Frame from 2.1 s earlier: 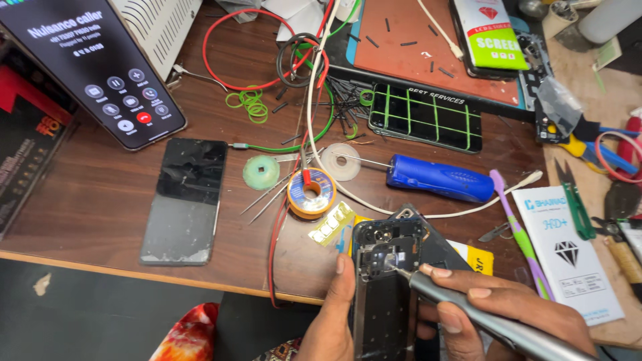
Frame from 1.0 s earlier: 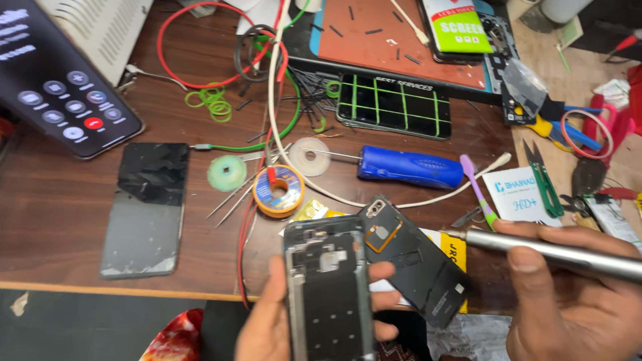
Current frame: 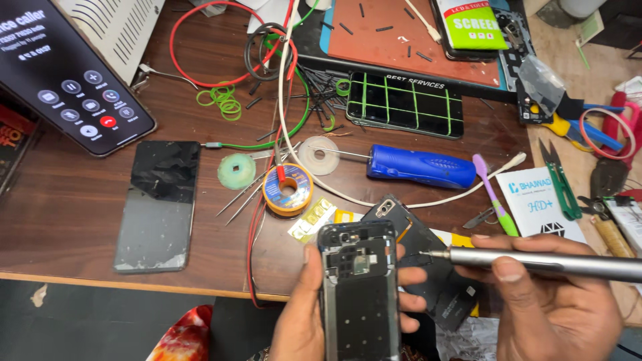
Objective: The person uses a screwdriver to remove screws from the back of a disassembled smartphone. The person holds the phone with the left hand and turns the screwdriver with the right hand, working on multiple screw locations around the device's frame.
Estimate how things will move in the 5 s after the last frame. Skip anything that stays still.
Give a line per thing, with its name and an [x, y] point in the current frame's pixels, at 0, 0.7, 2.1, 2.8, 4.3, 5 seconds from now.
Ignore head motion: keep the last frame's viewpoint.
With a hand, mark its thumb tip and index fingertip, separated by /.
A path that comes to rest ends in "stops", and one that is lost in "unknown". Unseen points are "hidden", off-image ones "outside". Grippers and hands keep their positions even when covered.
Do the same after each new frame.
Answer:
opened black smartphone: [361, 303] [294, 284] [359, 296] [365, 297] [374, 303] [379, 309]
silver pen-style electric screwdriver: [547, 265] [545, 260] [536, 268] [537, 283] [476, 314] [486, 318]
left hand: [303, 244]/[392, 243] [220, 238]/[321, 222] [304, 241]/[388, 240] [311, 242]/[393, 244] [324, 257]/[387, 238] [327, 264]/[389, 246]
right hand: [504, 254]/[517, 243] [470, 252]/[489, 237] [469, 258]/[487, 242] [467, 263]/[491, 246] [440, 289]/[475, 270] [433, 284]/[467, 270]

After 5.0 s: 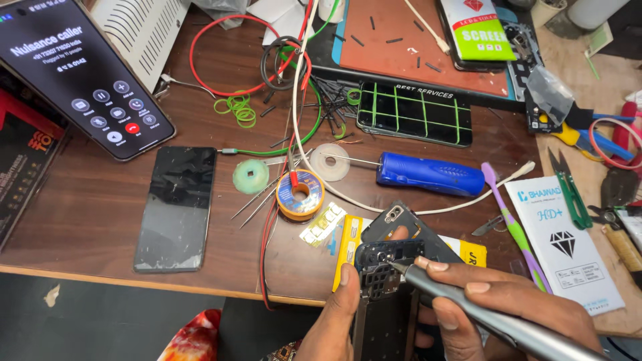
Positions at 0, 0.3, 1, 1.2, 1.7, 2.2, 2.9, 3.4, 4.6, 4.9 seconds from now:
opened black smartphone: [387, 313] [384, 311] [372, 316] [317, 300] [323, 289] [336, 303] [353, 306] [377, 308] [380, 299] [369, 279]
silver pen-style electric screwdriver: [494, 321] [492, 317] [596, 290] [592, 298] [570, 304] [543, 288] [546, 299] [550, 304] [560, 317] [561, 322]
left hand: [337, 267]/[398, 251] [337, 266]/[390, 251] [315, 248]/[395, 238] [251, 238]/[348, 233] [256, 236]/[342, 224] [278, 252]/[366, 258] [299, 257]/[384, 264] [326, 257]/[407, 264] [326, 249]/[409, 254] [311, 216]/[403, 228]
right hand: [442, 288]/[475, 274] [450, 299]/[478, 283] [579, 293]/[601, 289] [555, 290]/[586, 288] [486, 291]/[505, 277] [459, 277]/[477, 261] [483, 286]/[502, 273] [490, 287]/[510, 279] [492, 297]/[517, 285] [548, 307]/[570, 304]

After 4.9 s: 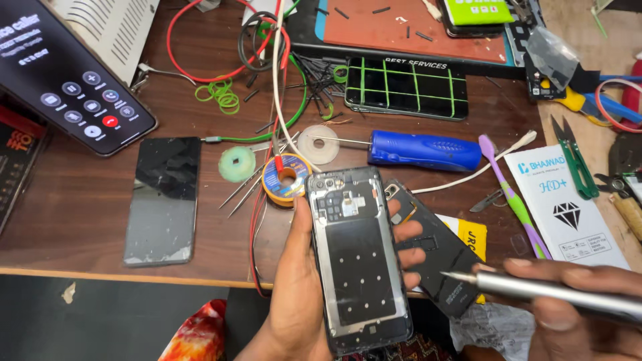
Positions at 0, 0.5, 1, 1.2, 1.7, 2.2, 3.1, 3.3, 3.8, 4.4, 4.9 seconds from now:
opened black smartphone: [358, 261] [316, 239] [240, 243] [215, 243] [295, 254] [334, 270] [356, 267] stops
silver pen-style electric screwdriver: [562, 295] [555, 285] [500, 261] [506, 251] [566, 256] [529, 219] [539, 238] [540, 239] [538, 243] [540, 246] [534, 245]
left hand: [294, 199]/[393, 206] [242, 182]/[355, 180] [150, 202]/[264, 173] [118, 206]/[250, 177] [220, 203]/[329, 198] [269, 223]/[368, 223] [299, 218]/[390, 221] [299, 218]/[389, 221] [301, 217]/[389, 219] [299, 217]/[389, 221] [302, 215]/[393, 217]
right hand: [547, 280]/[571, 276] [517, 267]/[552, 258] [436, 249]/[457, 232] [449, 246]/[470, 231] [512, 240]/[529, 228] [436, 221]/[453, 197] [470, 235]/[486, 217] [467, 235]/[488, 219] [468, 239]/[487, 221] [465, 239]/[486, 222] [460, 238]/[483, 222]

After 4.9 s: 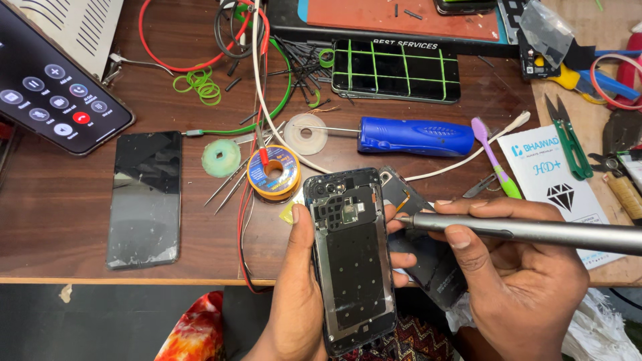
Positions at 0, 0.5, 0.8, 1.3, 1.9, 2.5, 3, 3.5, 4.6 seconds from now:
opened black smartphone: [351, 261] [352, 261] [351, 259] [344, 263] [320, 272] [333, 267] [333, 265] [334, 261] [353, 257]
silver pen-style electric screwdriver: [530, 230] [528, 232] [533, 235] [530, 227] [529, 220] [525, 218] [530, 214] [529, 211] [537, 237]
left hand: [291, 208]/[386, 206] [293, 208]/[383, 204] [293, 207]/[383, 204] [282, 216]/[378, 213] [252, 228]/[353, 223] [272, 224]/[364, 224] [271, 220]/[362, 219] [275, 216]/[359, 210] [291, 209]/[388, 209]
right hand: [454, 225]/[477, 208] [451, 226]/[476, 207] [452, 226]/[478, 207] [452, 224]/[474, 205] [435, 224]/[454, 201] [436, 223]/[453, 198] [439, 218]/[456, 194] [434, 218]/[450, 193] [469, 230]/[495, 212]

